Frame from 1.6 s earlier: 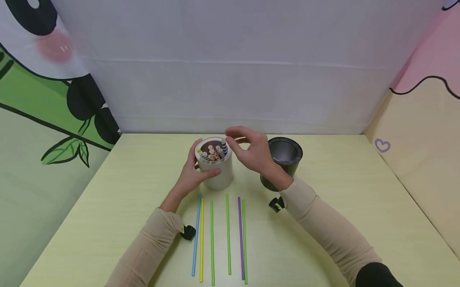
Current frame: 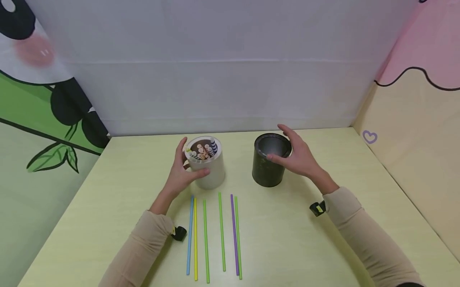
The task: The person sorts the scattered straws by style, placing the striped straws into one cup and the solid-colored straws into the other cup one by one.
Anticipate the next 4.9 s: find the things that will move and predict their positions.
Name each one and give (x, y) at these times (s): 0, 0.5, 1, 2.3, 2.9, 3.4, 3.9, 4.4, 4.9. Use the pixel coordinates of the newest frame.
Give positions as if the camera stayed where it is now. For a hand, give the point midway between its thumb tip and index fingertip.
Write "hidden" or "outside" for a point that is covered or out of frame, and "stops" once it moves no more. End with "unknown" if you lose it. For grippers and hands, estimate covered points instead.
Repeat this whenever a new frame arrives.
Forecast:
green straw: (239, 238) (239, 238) (239, 238) (236, 227) (236, 227) (238, 217) (236, 214) (239, 190) (241, 167)
left hand: (191, 153) (174, 154) (201, 176) (231, 277) (234, 269) (243, 251) (238, 215) (222, 173) (218, 143)

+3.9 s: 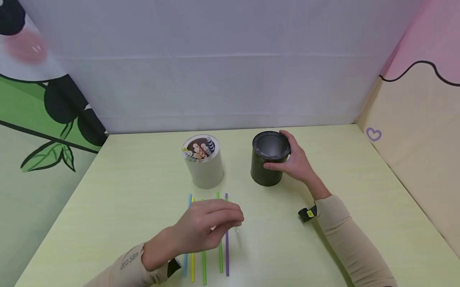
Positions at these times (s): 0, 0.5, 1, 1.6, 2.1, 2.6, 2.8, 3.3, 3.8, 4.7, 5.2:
green straw: (233, 217) (236, 192) (238, 168) (239, 139) (250, 128) (255, 139) (256, 141) (257, 144) stops
left hand: (234, 219) (217, 176) (213, 145) (211, 114) (227, 103) (239, 117) (242, 121) (246, 131) (247, 134) (239, 153) (239, 187)

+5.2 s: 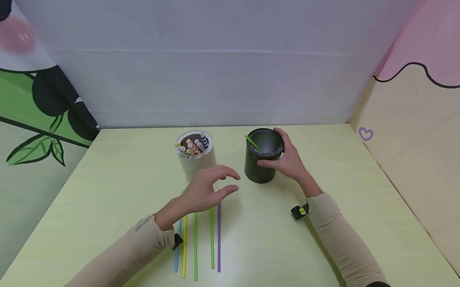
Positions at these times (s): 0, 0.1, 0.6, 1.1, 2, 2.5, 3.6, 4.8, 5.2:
purple straw: (219, 232) (219, 232) (219, 232) (219, 232) (219, 222) (218, 222) (217, 223) (230, 208) (226, 186)
left hand: (232, 184) (231, 191) (226, 235) (217, 260) (211, 268) (207, 267) (212, 271) (222, 240) (213, 216)

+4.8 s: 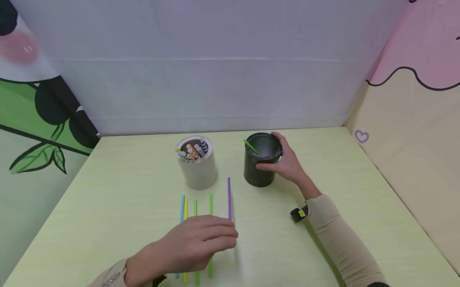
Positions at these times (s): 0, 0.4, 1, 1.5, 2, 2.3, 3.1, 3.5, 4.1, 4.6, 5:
purple straw: (230, 209) (226, 187) (238, 154) (246, 147) (248, 145) (250, 147) stops
left hand: (223, 241) (214, 217) (221, 157) (225, 139) (232, 134) (236, 137) (239, 142) (236, 143) (237, 158) (245, 207) (231, 241)

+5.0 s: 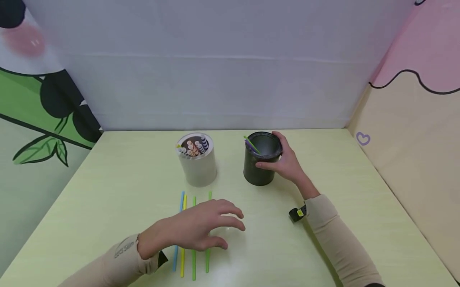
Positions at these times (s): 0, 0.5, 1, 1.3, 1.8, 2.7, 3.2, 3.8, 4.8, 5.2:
green straw: (208, 231) (208, 231) (208, 231) (208, 216) (209, 218) (215, 215) (217, 196) (213, 183) (232, 164) (234, 149)
left hand: (229, 238) (209, 260) (204, 263) (199, 264) (197, 261) (206, 252) (210, 236) (215, 227) (210, 179) (210, 151)

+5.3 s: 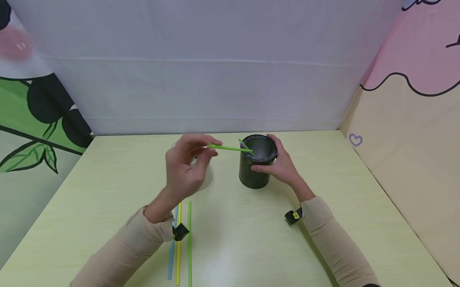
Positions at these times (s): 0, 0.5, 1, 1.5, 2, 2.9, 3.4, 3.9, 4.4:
green straw: (231, 148) (241, 141) (247, 144) (249, 148) stops
left hand: (208, 146) (223, 132) (235, 134) (239, 141) (241, 146) (233, 146) (227, 158) (205, 176) (180, 189)

